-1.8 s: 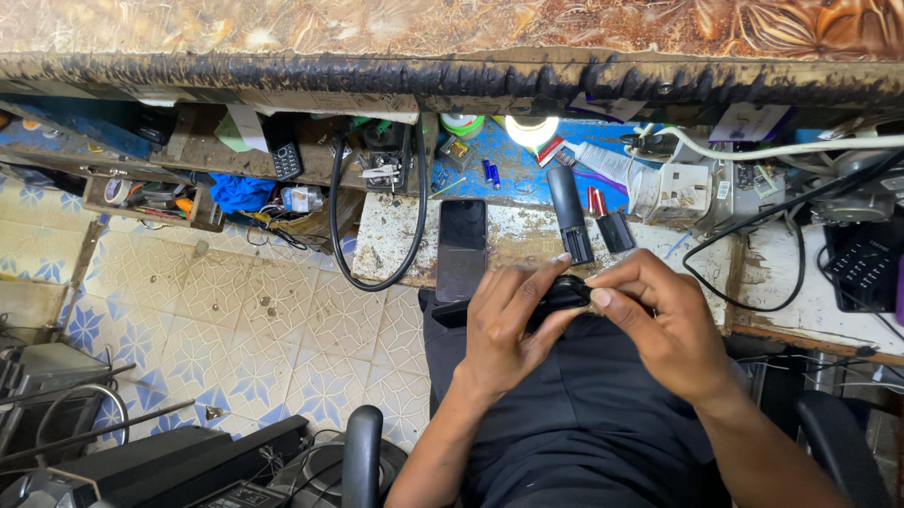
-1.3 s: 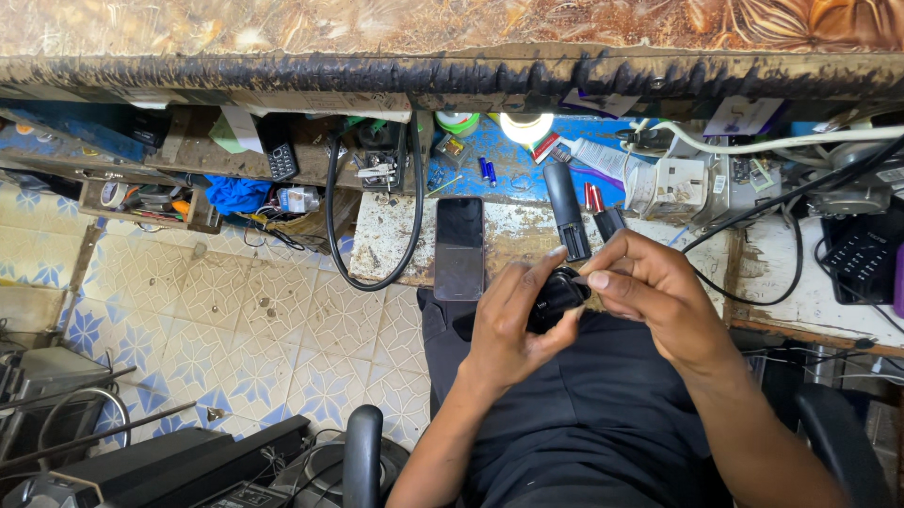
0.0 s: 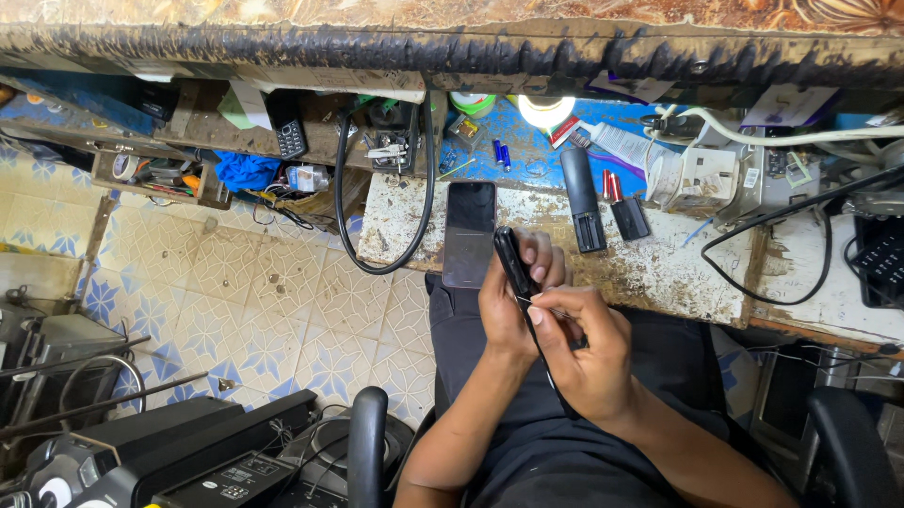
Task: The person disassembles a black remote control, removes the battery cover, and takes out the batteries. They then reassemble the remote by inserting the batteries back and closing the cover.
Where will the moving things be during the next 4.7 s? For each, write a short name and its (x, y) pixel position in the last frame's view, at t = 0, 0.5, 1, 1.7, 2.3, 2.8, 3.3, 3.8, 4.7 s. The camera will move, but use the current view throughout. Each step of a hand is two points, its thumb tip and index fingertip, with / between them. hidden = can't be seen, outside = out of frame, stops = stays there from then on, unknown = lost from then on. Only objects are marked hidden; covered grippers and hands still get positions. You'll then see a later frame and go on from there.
black remote with white buttons: (528, 310) (531, 308) (517, 299) (509, 293) (513, 297) (510, 292) (510, 284) (498, 271) (498, 277)
thin metal pry tool: (525, 299) (532, 297) (545, 294) (541, 296) (537, 298) (546, 311) hidden hidden (524, 300)
left hand: (514, 248)/(528, 275) (481, 242)/(523, 267) (463, 242)/(515, 275) (449, 247)/(505, 277) (447, 241)/(508, 275) (446, 233)/(501, 263) (450, 232)/(498, 251) (442, 219)/(481, 219) (474, 215)/(484, 200)
right hand: (542, 321)/(542, 310) (546, 317)/(542, 307) (552, 302)/(548, 304) (550, 309)/(548, 305) (547, 310)/(549, 310) (552, 318)/(555, 319) (552, 321)/(551, 317) (541, 305)/(540, 304) (539, 306)/(526, 298)

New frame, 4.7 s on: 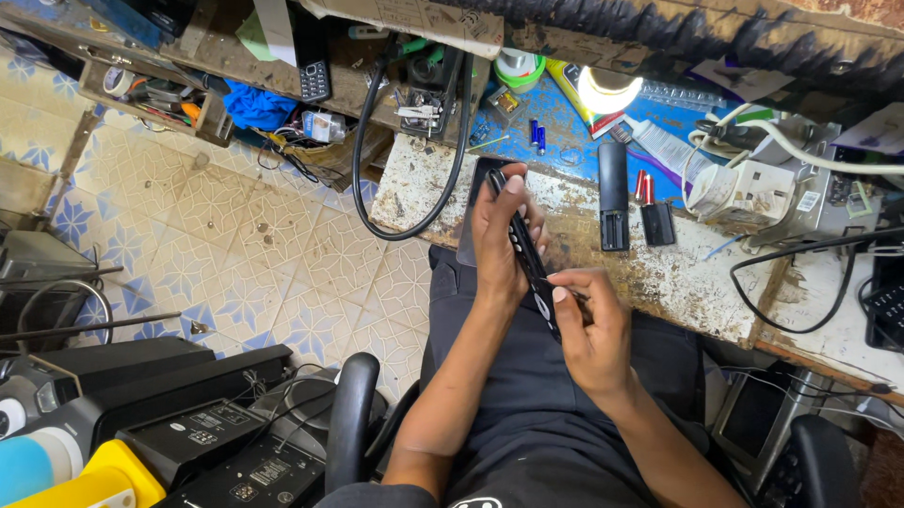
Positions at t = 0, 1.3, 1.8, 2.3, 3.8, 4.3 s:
black remote with white buttons: (528, 258) (524, 240) (523, 254) (519, 245) (521, 241) (510, 206)
thin metal pry tool: (551, 286) hidden hidden (576, 273) (591, 268) hidden
left hand: (515, 190)/(525, 176) (523, 181)/(504, 193) (523, 186)/(506, 200) (502, 186)/(489, 198) (481, 188)/(478, 204) (465, 196)/(514, 184)
right hand: (566, 295)/(553, 285) (573, 282)/(566, 275) (573, 290)/(567, 286) (584, 286)/(578, 280) (602, 279)/(594, 275) (589, 251)/(577, 245)

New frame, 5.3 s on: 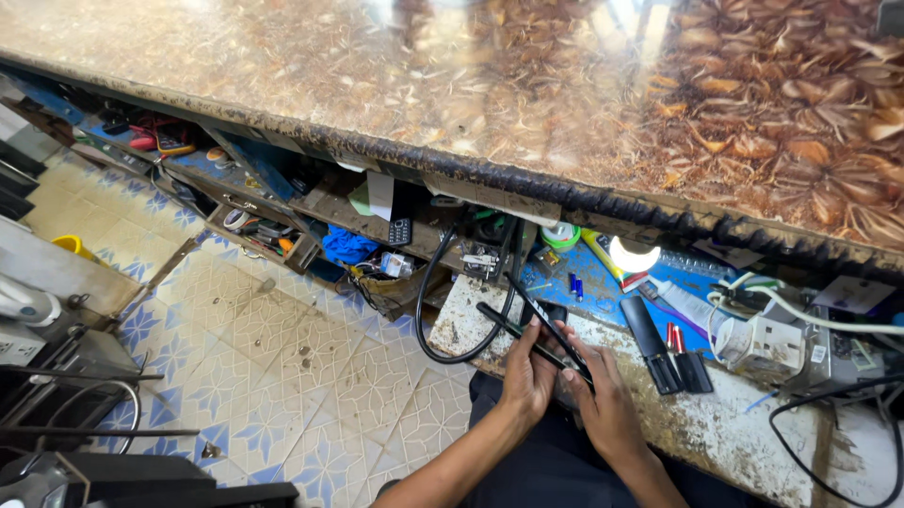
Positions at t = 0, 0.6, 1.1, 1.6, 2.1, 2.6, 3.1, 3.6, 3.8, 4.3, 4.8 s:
black remote with white buttons: (541, 340) (542, 339) (550, 332) (549, 336) (550, 342) (550, 342) (550, 346) (548, 339) (546, 335) (548, 329) (561, 332)
left hand: (538, 327)/(551, 330) (557, 340)/(545, 351) (544, 329)/(562, 330) (545, 333)/(562, 333) (549, 336)/(569, 338) (552, 338)/(568, 340) (550, 338)/(571, 338) (553, 338)/(566, 329) (551, 335)/(564, 324) (557, 334)/(557, 314) (573, 348)/(567, 324)
right hand: (572, 378)/(571, 341) (572, 376)/(571, 348) (763, 277)/(716, 336) outside/(902, 375) (888, 289)/(860, 334) outside/(903, 386) (704, 336)/(749, 276) (606, 360)/(609, 313) (561, 380)/(576, 339) (581, 368)/(591, 338) (600, 364)/(603, 338)

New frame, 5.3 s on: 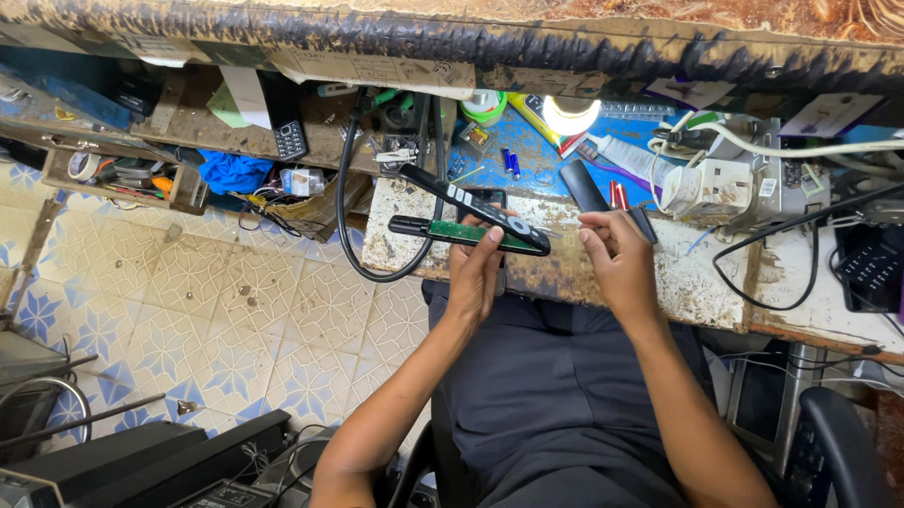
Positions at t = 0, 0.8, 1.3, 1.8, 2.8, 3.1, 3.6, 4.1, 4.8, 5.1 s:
black remote with white buttons: (473, 223) (462, 228) (474, 232) (470, 234) (471, 234) (478, 237) (476, 240) (461, 234) (463, 239) (461, 242)
thin metal pry tool: (582, 226) hidden hidden (574, 222) (549, 266) (555, 271) (556, 285) (534, 269) (543, 265) (546, 258)
left hand: (503, 238)/(498, 216) (486, 234)/(486, 215) (495, 239)/(496, 221) (490, 238)/(493, 223) (476, 236)/(493, 224) (479, 237)/(501, 222) (481, 238)/(499, 236) (469, 230)/(482, 231) (480, 237)/(485, 242) (482, 240)/(479, 242)
right hand: (582, 239)/(579, 225) (546, 255)/(542, 239) (546, 266)/(543, 244) (571, 232)/(573, 233) (554, 285)/(543, 262) (558, 271)/(546, 265) (555, 280)/(536, 279) (542, 274)/(524, 275) (549, 283)/(543, 273) (554, 277)/(547, 265)

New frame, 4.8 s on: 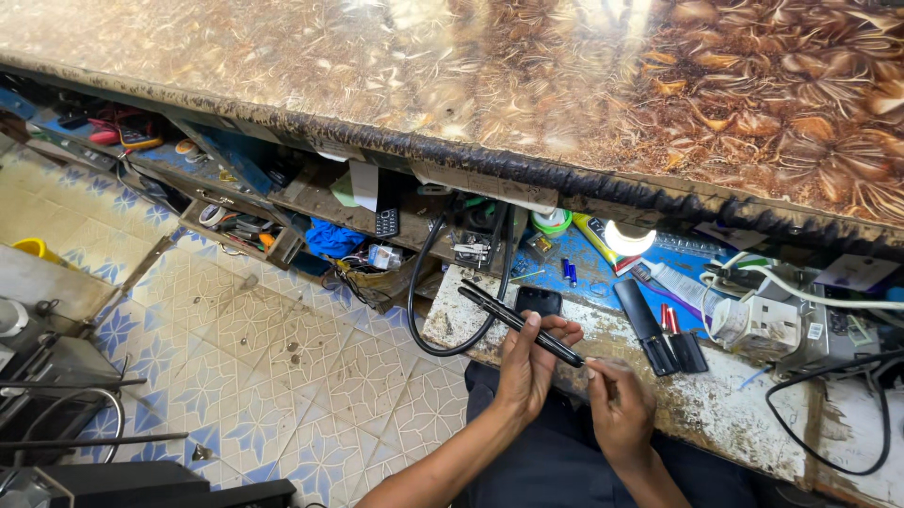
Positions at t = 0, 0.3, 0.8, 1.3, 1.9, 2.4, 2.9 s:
thin metal pry tool: (590, 364) (594, 358) (566, 298) (507, 173) (506, 120) (511, 115) (586, 241)
right hand: (596, 380)/(591, 369) (600, 376)/(595, 364) (588, 335)/(585, 258) (524, 178)/(513, 54) (519, 128)/(503, 30) (527, 127)/(510, 30) (587, 247)/(568, 190)

